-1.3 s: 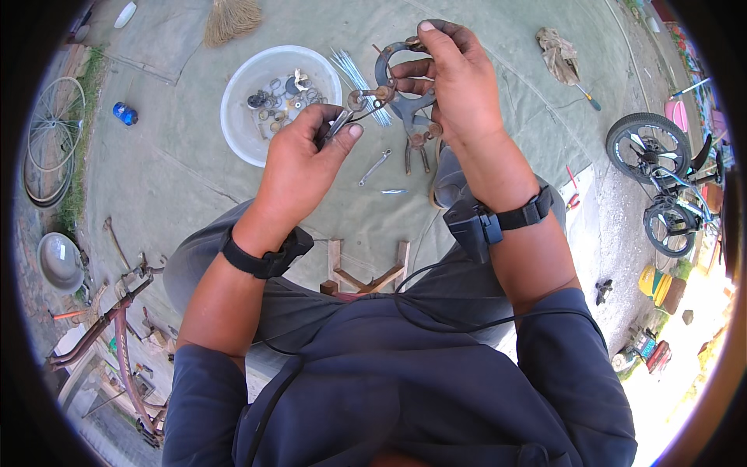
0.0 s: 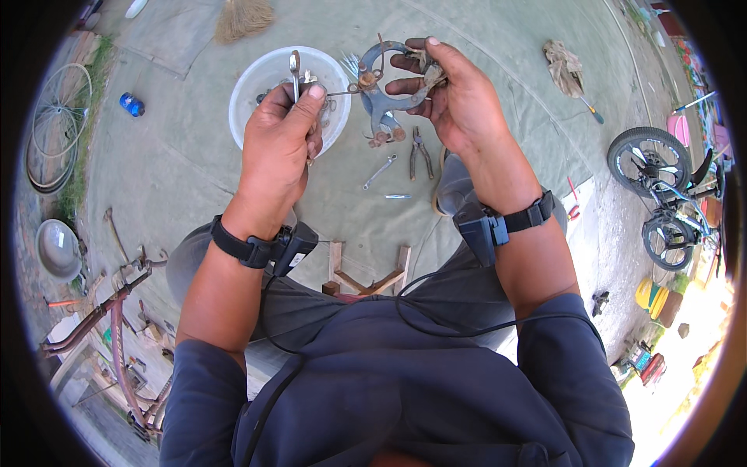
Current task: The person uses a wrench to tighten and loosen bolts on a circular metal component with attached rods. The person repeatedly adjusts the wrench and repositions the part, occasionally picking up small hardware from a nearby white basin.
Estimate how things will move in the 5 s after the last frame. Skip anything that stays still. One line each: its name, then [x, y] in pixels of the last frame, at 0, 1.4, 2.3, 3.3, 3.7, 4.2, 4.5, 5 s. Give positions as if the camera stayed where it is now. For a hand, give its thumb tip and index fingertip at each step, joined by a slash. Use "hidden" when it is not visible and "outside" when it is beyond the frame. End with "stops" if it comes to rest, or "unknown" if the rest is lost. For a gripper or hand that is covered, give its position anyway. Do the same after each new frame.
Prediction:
silver open-end wrench: [295, 84] [269, 69] [306, 96] [311, 101] [318, 101] [322, 97] stops
rusty bicycle brake caliper: [381, 91] [357, 87] [386, 64] [377, 74] [382, 73] [386, 68] [388, 65] [392, 63]
left hand: [319, 88]/[320, 99] [273, 73]/[289, 73] [305, 111]/[302, 96] [313, 111]/[307, 103] [322, 110]/[316, 104] [327, 105]/[321, 102] stops
right hand: [432, 41]/[409, 47] [373, 103]/[378, 108] [404, 80]/[410, 88] [395, 106]/[393, 102] [406, 100]/[396, 98] [411, 94]/[399, 93] [414, 92]/[402, 92] [419, 93]/[408, 90]

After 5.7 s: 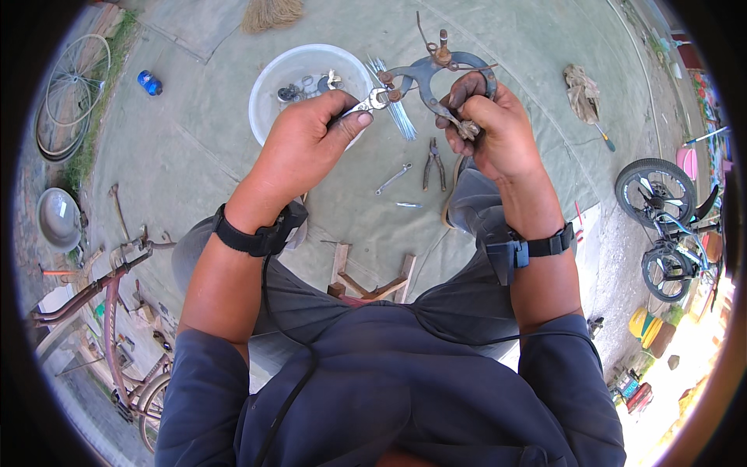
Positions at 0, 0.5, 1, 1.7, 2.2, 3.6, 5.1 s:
rusty bicycle brake caliper: [440, 71] [437, 75] [437, 72] [424, 86] [422, 97] [446, 89] [446, 86]
left hand: [368, 120]/[357, 114] [371, 129]/[362, 122] [369, 112]/[360, 111] [364, 115]/[353, 125] [364, 117]/[360, 130] [365, 117]/[358, 116] [364, 118]/[359, 113]
right hand: [464, 104]/[454, 104] [464, 109]/[454, 107] [450, 104]/[440, 102] [420, 140]/[408, 109] [398, 156]/[391, 155] [441, 161]/[433, 158] [441, 158]/[433, 151]

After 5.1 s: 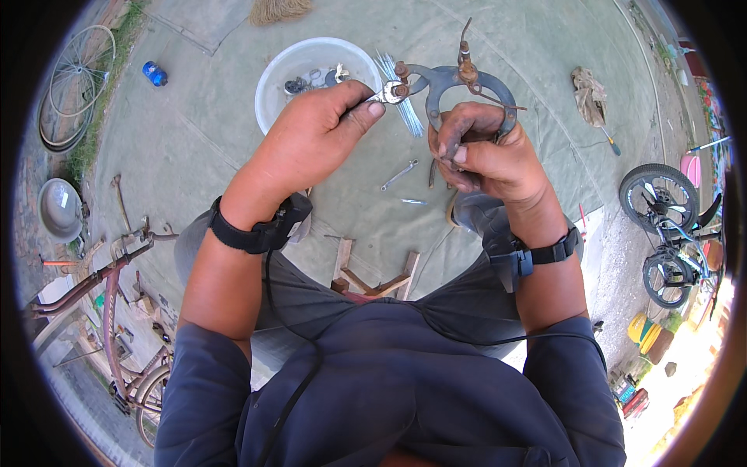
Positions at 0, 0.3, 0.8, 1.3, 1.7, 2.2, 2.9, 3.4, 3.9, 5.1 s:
rusty bicycle brake caliper: [461, 83] [457, 81] [441, 89] [463, 81] [464, 81] [453, 90] [475, 79] [469, 85] stops
left hand: [377, 113]/[371, 107] [384, 103]/[383, 109] [386, 100]/[401, 121] [378, 109]/[369, 108] [388, 106]/[386, 114] [396, 101]/[408, 121] [378, 101]/[369, 105] [381, 113]/[374, 118] [383, 114]/[380, 115] [371, 107]/[368, 109]
right hand: [454, 155]/[447, 148] [440, 155]/[431, 148] [417, 146]/[407, 137] [453, 155]/[446, 147] [445, 158]/[437, 152] [429, 158]/[421, 149] [456, 149]/[450, 144] [461, 160]/[454, 149] [458, 161]/[450, 153] [453, 167]/[445, 157]

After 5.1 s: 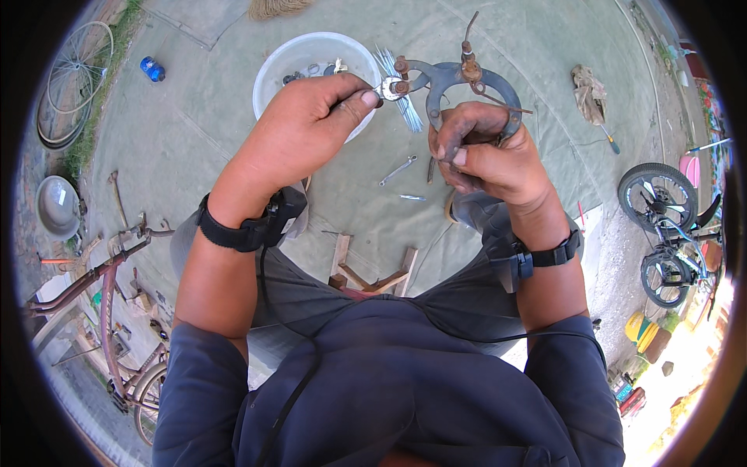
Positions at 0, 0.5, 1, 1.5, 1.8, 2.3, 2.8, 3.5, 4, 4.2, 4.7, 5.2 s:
silver open-end wrench: [379, 91] [386, 87] [387, 94] [383, 94] [369, 86] [369, 87] [371, 89] [374, 89] [377, 89] [370, 89] [366, 84] [364, 81]
rusty bicycle brake caliper: [465, 79] [459, 77] [438, 92] [417, 114] [402, 122] [400, 120] [401, 119] [408, 115] [453, 85] [464, 78] stops
left hand: [371, 100]/[368, 102] [385, 95]/[394, 112] [383, 97]/[401, 115] [379, 93]/[397, 114] [369, 95]/[378, 107] [367, 97]/[376, 109] [370, 98]/[377, 110] [370, 98]/[379, 110] [376, 100]/[380, 110] [378, 100]/[376, 97] [373, 96]/[370, 91] [369, 92]/[368, 90]
right hand: [454, 161]/[446, 151] [435, 152]/[425, 147] [413, 152]/[402, 143] [419, 156]/[410, 144] [427, 149]/[423, 146] [425, 150]/[418, 145] [423, 153]/[420, 147] [421, 159]/[410, 145] [425, 154]/[413, 148] [437, 144]/[426, 140] [466, 130]/[453, 120] [471, 129]/[457, 119]

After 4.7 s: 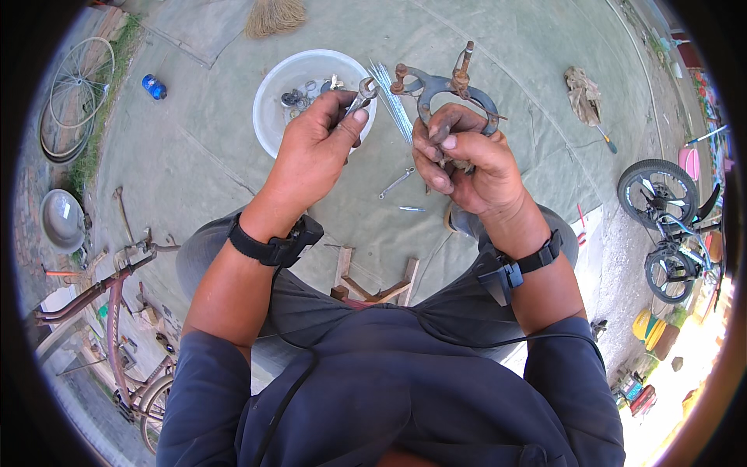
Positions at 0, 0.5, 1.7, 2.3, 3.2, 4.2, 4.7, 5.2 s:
silver open-end wrench: [357, 103] [356, 100] [345, 98] [344, 98] [351, 101] [346, 98] stops
rusty bicycle brake caliper: [453, 92] [451, 93] [433, 102] [429, 103] [426, 104] [411, 104] [408, 97] [407, 98]
left hand: [364, 114]/[361, 109] [360, 110]/[360, 108] [365, 104]/[370, 108] [363, 104]/[367, 107] [367, 106]/[374, 114] [360, 102]/[366, 115] stops
right hand: [451, 143]/[437, 134] [456, 141]/[441, 133] [449, 137]/[425, 137] [427, 147]/[411, 149] [416, 161]/[404, 164] [403, 167]/[387, 159] [409, 147]/[396, 138] [407, 149]/[397, 138]

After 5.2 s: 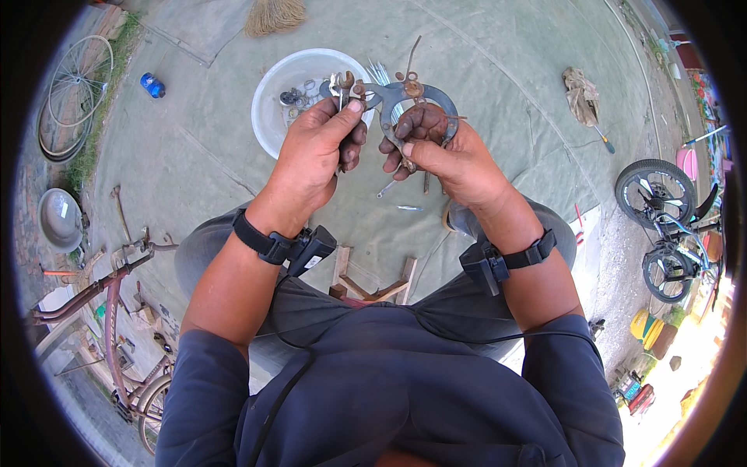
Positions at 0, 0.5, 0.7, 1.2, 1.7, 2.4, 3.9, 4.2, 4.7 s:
silver open-end wrench: [342, 97] [342, 98] [343, 98] [340, 95] [343, 98] [331, 75] [328, 79] [363, 137] [378, 155]
rusty bicycle brake caliper: [407, 96] [407, 97] [407, 98] [405, 97] [406, 97] [415, 98] [413, 123] [416, 149] [411, 162]
left hand: [358, 100]/[362, 112] [359, 103]/[364, 111] [358, 102]/[363, 112] [355, 100]/[361, 113] [359, 101]/[364, 111] [334, 82]/[346, 86] [334, 85]/[332, 88] [362, 145]/[363, 133] [370, 165]/[368, 152]
right hand: [407, 146]/[397, 135] [407, 143]/[397, 135] [404, 144]/[397, 135] [405, 135]/[393, 132] [406, 128]/[395, 127] [426, 116]/[413, 122] [444, 132]/[442, 121] [449, 148]/[444, 140] [442, 151]/[440, 146]

